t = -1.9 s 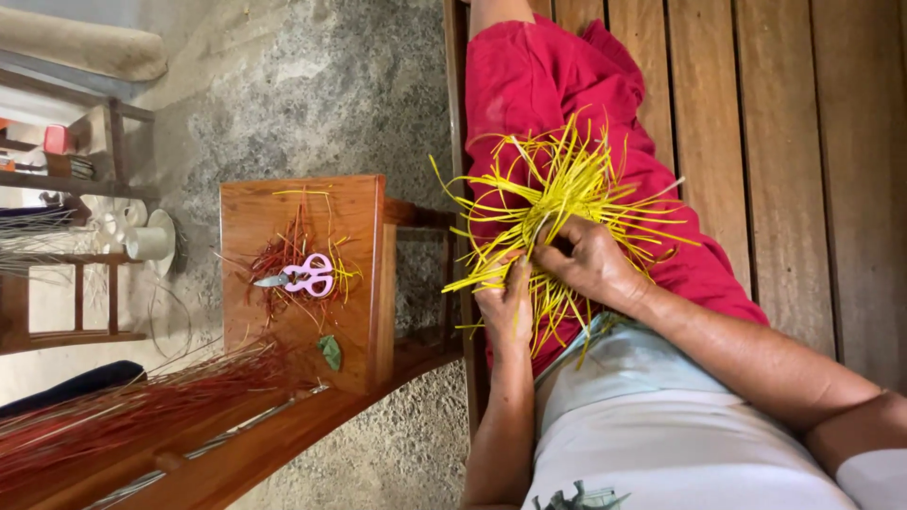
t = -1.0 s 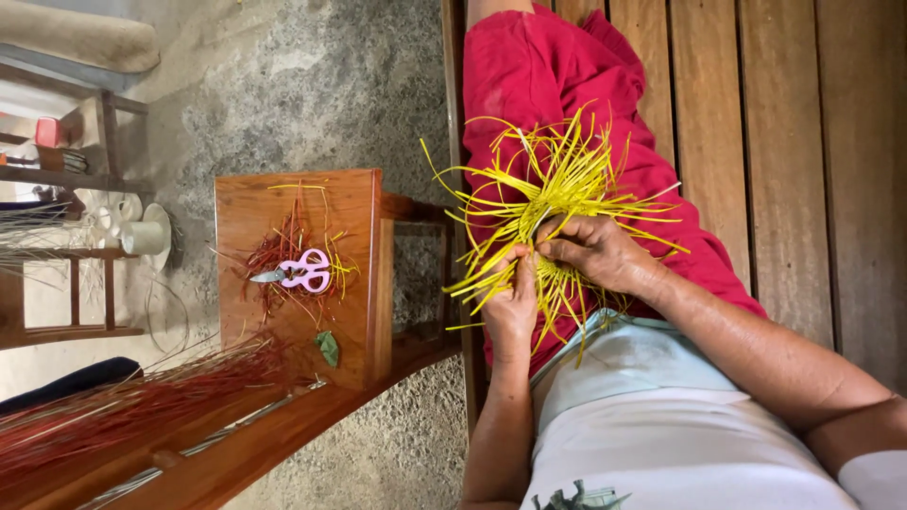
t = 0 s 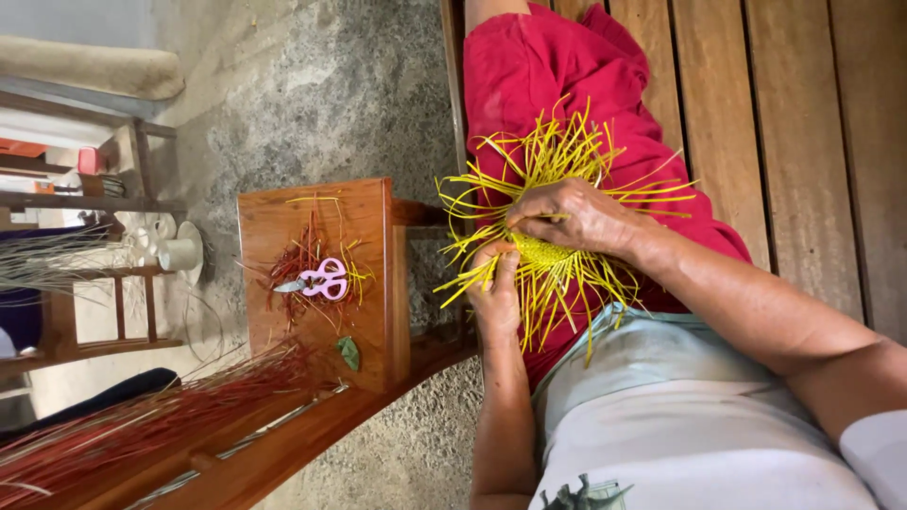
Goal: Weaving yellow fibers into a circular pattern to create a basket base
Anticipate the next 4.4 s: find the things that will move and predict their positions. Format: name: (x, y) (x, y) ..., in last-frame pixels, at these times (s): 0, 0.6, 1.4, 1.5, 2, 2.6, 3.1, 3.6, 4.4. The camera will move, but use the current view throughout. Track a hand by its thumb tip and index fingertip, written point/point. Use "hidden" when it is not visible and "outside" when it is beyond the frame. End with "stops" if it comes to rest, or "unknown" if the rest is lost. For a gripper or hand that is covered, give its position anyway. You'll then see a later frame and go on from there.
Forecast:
left hand: (512, 252)/(510, 247) (525, 244)/(516, 240) (527, 244)/(521, 236) (528, 248)/(523, 240) (532, 243)/(527, 236) (532, 244)/(530, 238) (530, 244)/(526, 236) (519, 244)/(526, 236) (524, 239)/(522, 231)
right hand: (511, 223)/(507, 226) (519, 236)/(511, 233) (548, 229)/(545, 229) (536, 235)/(535, 232) (545, 229)/(542, 232) (544, 235)/(540, 237) (543, 235)/(538, 235) (539, 234)/(530, 232) (537, 237)/(531, 229)

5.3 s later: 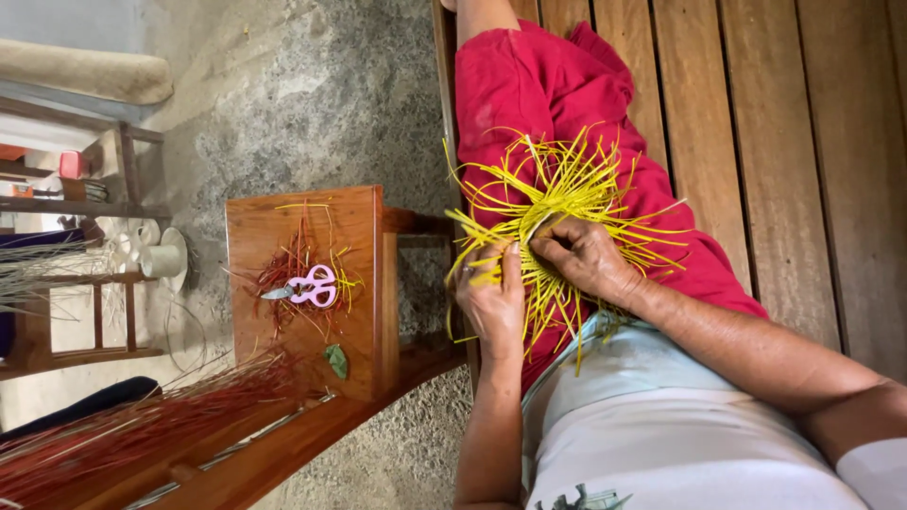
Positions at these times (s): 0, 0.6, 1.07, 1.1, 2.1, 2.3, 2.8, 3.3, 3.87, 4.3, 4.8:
yellow woven fiber basket: (557, 229) (559, 225) (534, 211) (528, 208) (541, 230) (536, 231) stops
left hand: (514, 244)/(511, 239) (523, 240)/(510, 230) (495, 255)/(499, 247) (492, 258)/(494, 250) (516, 270)/(510, 262) (516, 270)/(511, 263) (510, 272)/(500, 267) (511, 275)/(499, 277) (523, 275)/(504, 263) (525, 272)/(510, 257) (515, 266)/(505, 254)
right hand: (536, 241)/(536, 249) (536, 244)/(536, 249) (521, 249)/(518, 245) (514, 251)/(511, 244) (526, 261)/(520, 256) (520, 266)/(515, 260) (532, 260)/(531, 256) (537, 248)/(537, 249) (536, 257)/(535, 255) (538, 262)/(530, 258) (525, 266)/(514, 264)

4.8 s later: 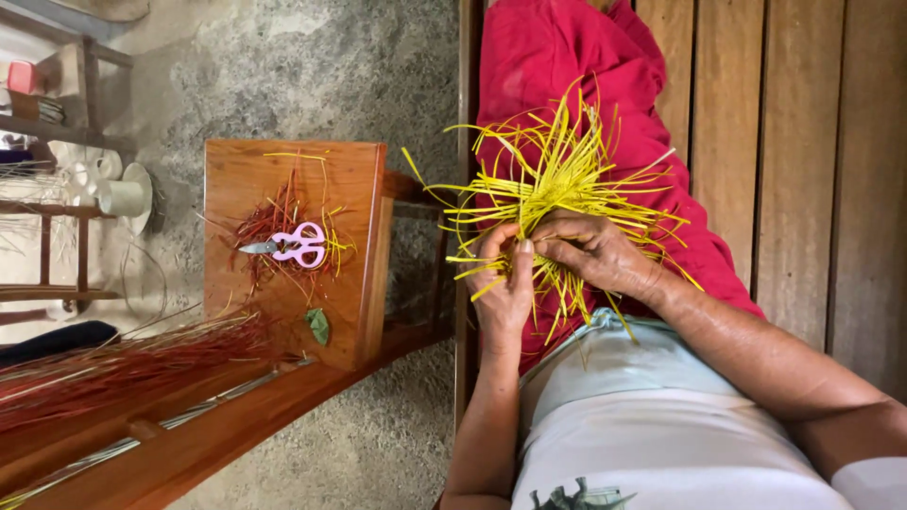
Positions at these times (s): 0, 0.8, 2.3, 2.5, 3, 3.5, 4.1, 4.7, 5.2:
right hand: (538, 246)/(526, 243) (542, 240)/(536, 239) (521, 228)/(513, 220) (530, 236)/(519, 228) (548, 220)/(544, 219) (539, 239)/(531, 237) (532, 227)/(522, 231) (540, 229)/(539, 223) (566, 204)/(566, 215)

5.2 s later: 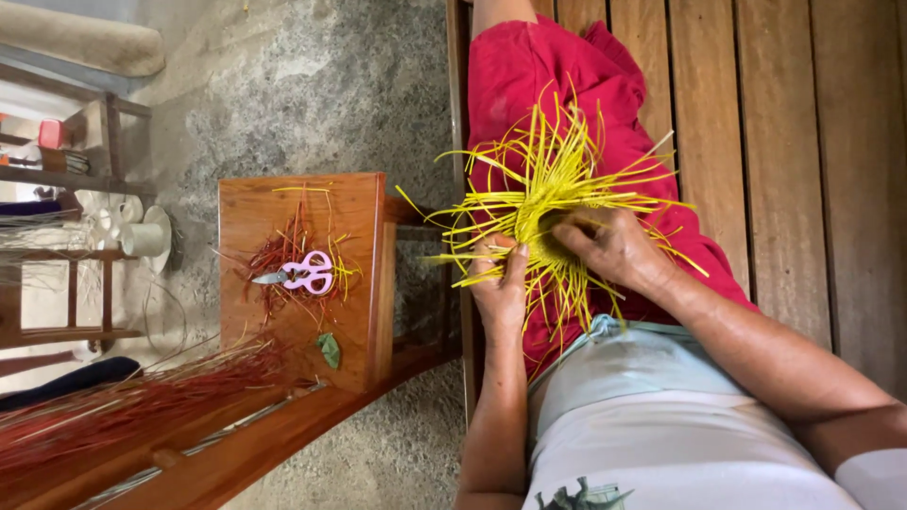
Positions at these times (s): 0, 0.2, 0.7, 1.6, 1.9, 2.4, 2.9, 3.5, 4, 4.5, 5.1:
yellow woven fiber basket: (553, 221) (551, 221) (552, 223) (546, 223) (548, 222) (550, 218) (556, 222) (556, 224) (553, 221) (556, 219) (523, 261)
left hand: (519, 249)/(512, 245) (524, 249)/(515, 250) (526, 255)/(522, 252) (510, 249)/(515, 242) (518, 248)/(510, 242) (522, 247)/(513, 242) (520, 247)/(515, 242) (515, 244)/(513, 240) (523, 249)/(518, 244) (526, 249)/(525, 240) (527, 298)/(521, 289)
right hand: (554, 222)/(556, 232) (553, 244)/(547, 234) (531, 247)/(532, 239) (533, 231)/(525, 228) (520, 226)/(510, 227) (534, 226)/(525, 221) (534, 234)/(527, 230) (541, 232)/(535, 228) (532, 242)/(519, 236) (538, 244)/(531, 240) (527, 287)/(515, 283)

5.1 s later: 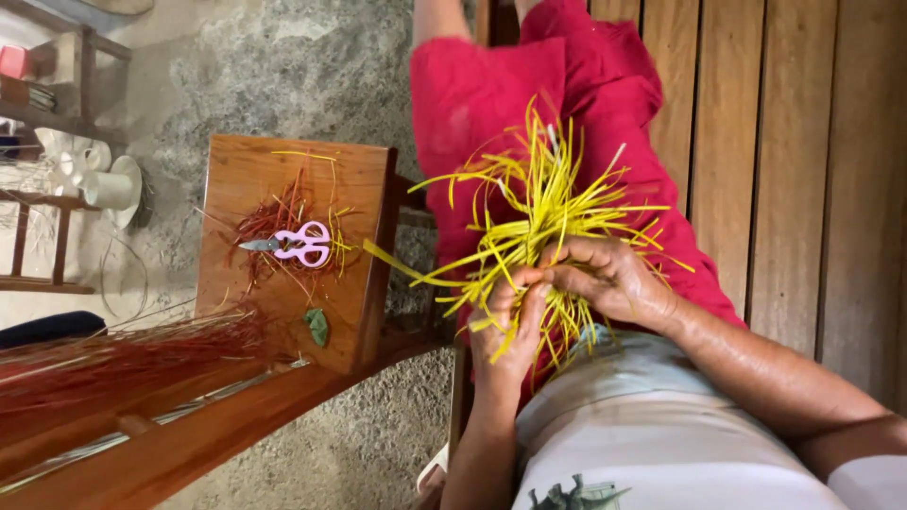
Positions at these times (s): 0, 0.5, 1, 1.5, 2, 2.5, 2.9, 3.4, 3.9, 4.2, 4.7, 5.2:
yellow woven fiber basket: (547, 248) (532, 266) (527, 261) (514, 255) (498, 258) (458, 259) (464, 264) (477, 258) (493, 273) (508, 271) (496, 269) (474, 277)
left hand: (545, 286)/(541, 276) (520, 310)/(513, 303) (495, 305)/(497, 300) (485, 294)/(483, 289) (480, 302)/(474, 297) (424, 301)/(426, 292) (443, 310)/(435, 299) (459, 297)/(457, 293) (485, 302)/(486, 297) (482, 299)/(486, 295) (481, 300)/(476, 290) (460, 307)/(458, 302)
right hand: (548, 275)/(537, 269) (531, 301)/(522, 297) (525, 301)/(517, 301) (519, 284)/(513, 282) (496, 295)/(491, 292) (457, 289)/(452, 284) (472, 287)/(468, 285) (497, 275)/(491, 276) (478, 329)/(447, 318) (514, 284)/(480, 281) (488, 292)/(480, 289) (468, 296)/(462, 298)

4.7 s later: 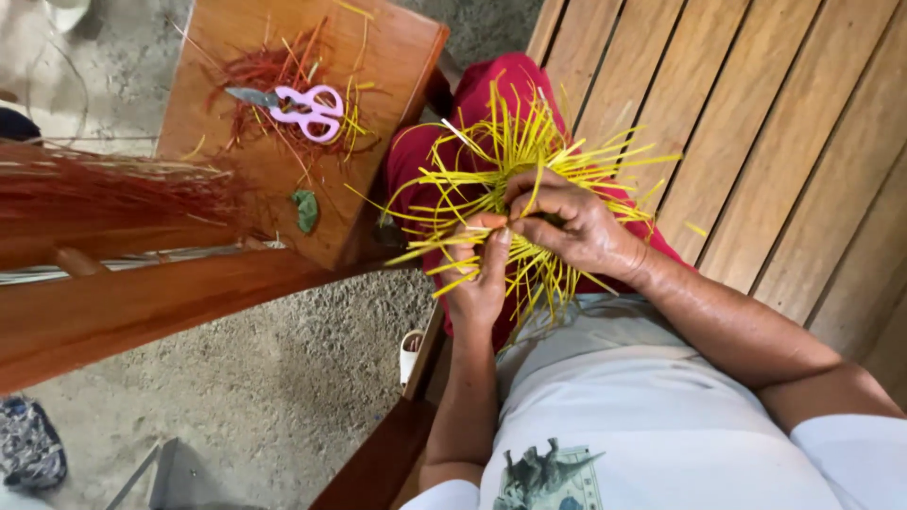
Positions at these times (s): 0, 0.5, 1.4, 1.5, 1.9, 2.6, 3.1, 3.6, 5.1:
yellow woven fiber basket: (531, 205) (507, 207) (505, 207) (506, 206) (505, 209) (463, 208) (457, 215) (465, 220) (436, 193)
left hand: (501, 234)/(499, 222) (478, 235)/(476, 229) (486, 232)/(483, 226) (486, 233)/(483, 231) (474, 231)/(475, 227) (436, 247)/(439, 242) (438, 244)/(428, 241) (445, 248)/(436, 244) (414, 233)/(411, 230)
right hand: (517, 228)/(510, 223) (499, 226)/(490, 226) (493, 225)/(485, 224) (491, 226)/(483, 223) (485, 227)/(480, 225) (446, 225)/(440, 225) (430, 232)/(413, 231) (441, 245)/(427, 238) (435, 226)/(431, 212)

